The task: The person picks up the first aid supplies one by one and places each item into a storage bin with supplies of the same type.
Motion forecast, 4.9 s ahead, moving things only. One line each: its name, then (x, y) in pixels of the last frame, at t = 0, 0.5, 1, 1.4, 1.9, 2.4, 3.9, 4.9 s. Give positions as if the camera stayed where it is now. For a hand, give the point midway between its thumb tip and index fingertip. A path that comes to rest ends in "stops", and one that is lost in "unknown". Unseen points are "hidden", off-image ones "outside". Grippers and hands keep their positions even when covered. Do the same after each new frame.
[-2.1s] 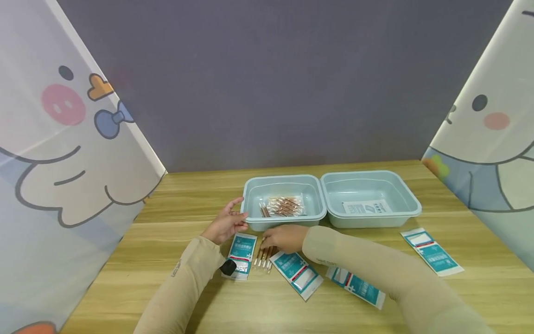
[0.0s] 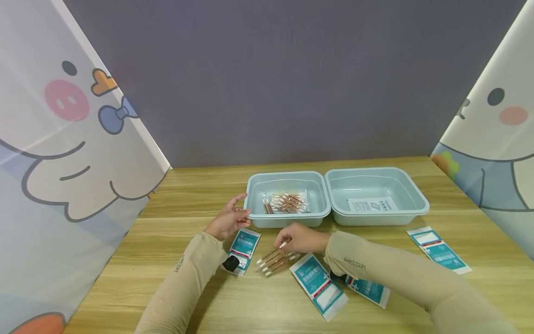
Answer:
clear pack of brown cotton swabs: (275, 260) (294, 262) (315, 260) (332, 253) (339, 230) (332, 206) (294, 178) (282, 196)
right hand: (278, 257) (299, 258) (320, 255) (338, 245) (351, 221) (344, 199) (298, 174) (288, 191)

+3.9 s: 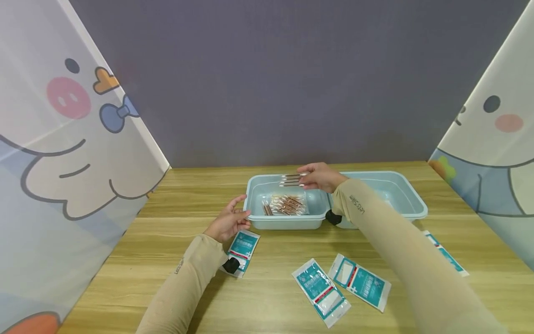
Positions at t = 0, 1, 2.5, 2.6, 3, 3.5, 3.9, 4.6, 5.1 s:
clear pack of brown cotton swabs: (294, 180) (282, 197) (286, 200) stops
left hand: (245, 206) (246, 206) (234, 212) (233, 213) (232, 222) (236, 233) (238, 237) (233, 259) (235, 256)
right hand: (298, 176) (288, 193) (436, 186) (438, 191) (427, 205) unknown

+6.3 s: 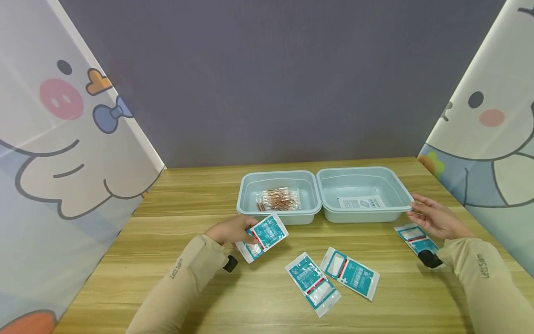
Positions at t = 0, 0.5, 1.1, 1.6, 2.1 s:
teal and white bandage packet: (262, 238) (280, 226) (302, 206) (317, 192) (329, 184)
left hand: (258, 244) (277, 233) (299, 213) (314, 199) (325, 191)

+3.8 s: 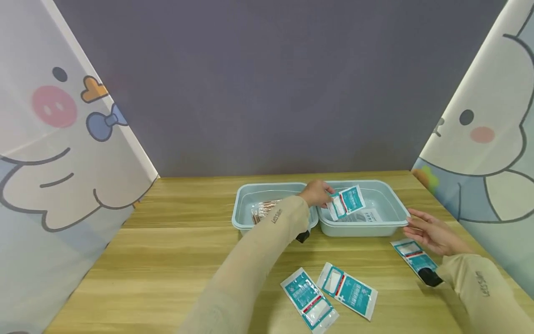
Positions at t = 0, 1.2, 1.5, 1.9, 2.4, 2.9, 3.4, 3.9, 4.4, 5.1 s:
teal and white bandage packet: (347, 290) (347, 290) (347, 290) (347, 290) (347, 288) (343, 278) (341, 275) (340, 277) (355, 244) (335, 202)

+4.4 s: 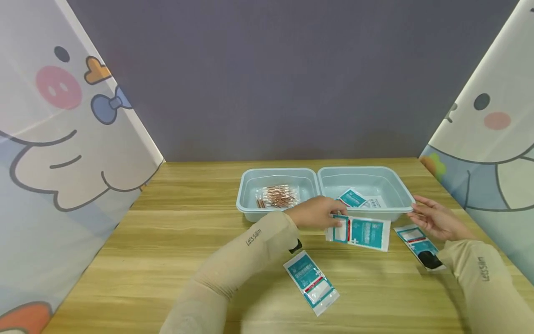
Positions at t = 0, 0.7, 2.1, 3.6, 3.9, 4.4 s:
teal and white bandage packet: (358, 232) (339, 190) (339, 181) (352, 197) stops
left hand: (349, 228) (330, 188) (330, 180) (356, 215) (354, 244) (334, 243)

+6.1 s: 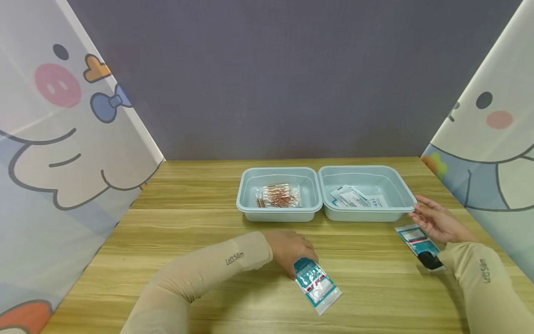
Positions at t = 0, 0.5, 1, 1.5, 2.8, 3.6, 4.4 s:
teal and white bandage packet: (315, 282) (317, 280) (322, 280) (320, 265) (343, 186) (344, 166) (346, 193)
left hand: (309, 278) (309, 277) (312, 276) (311, 264) (333, 191) (338, 170) (340, 181)

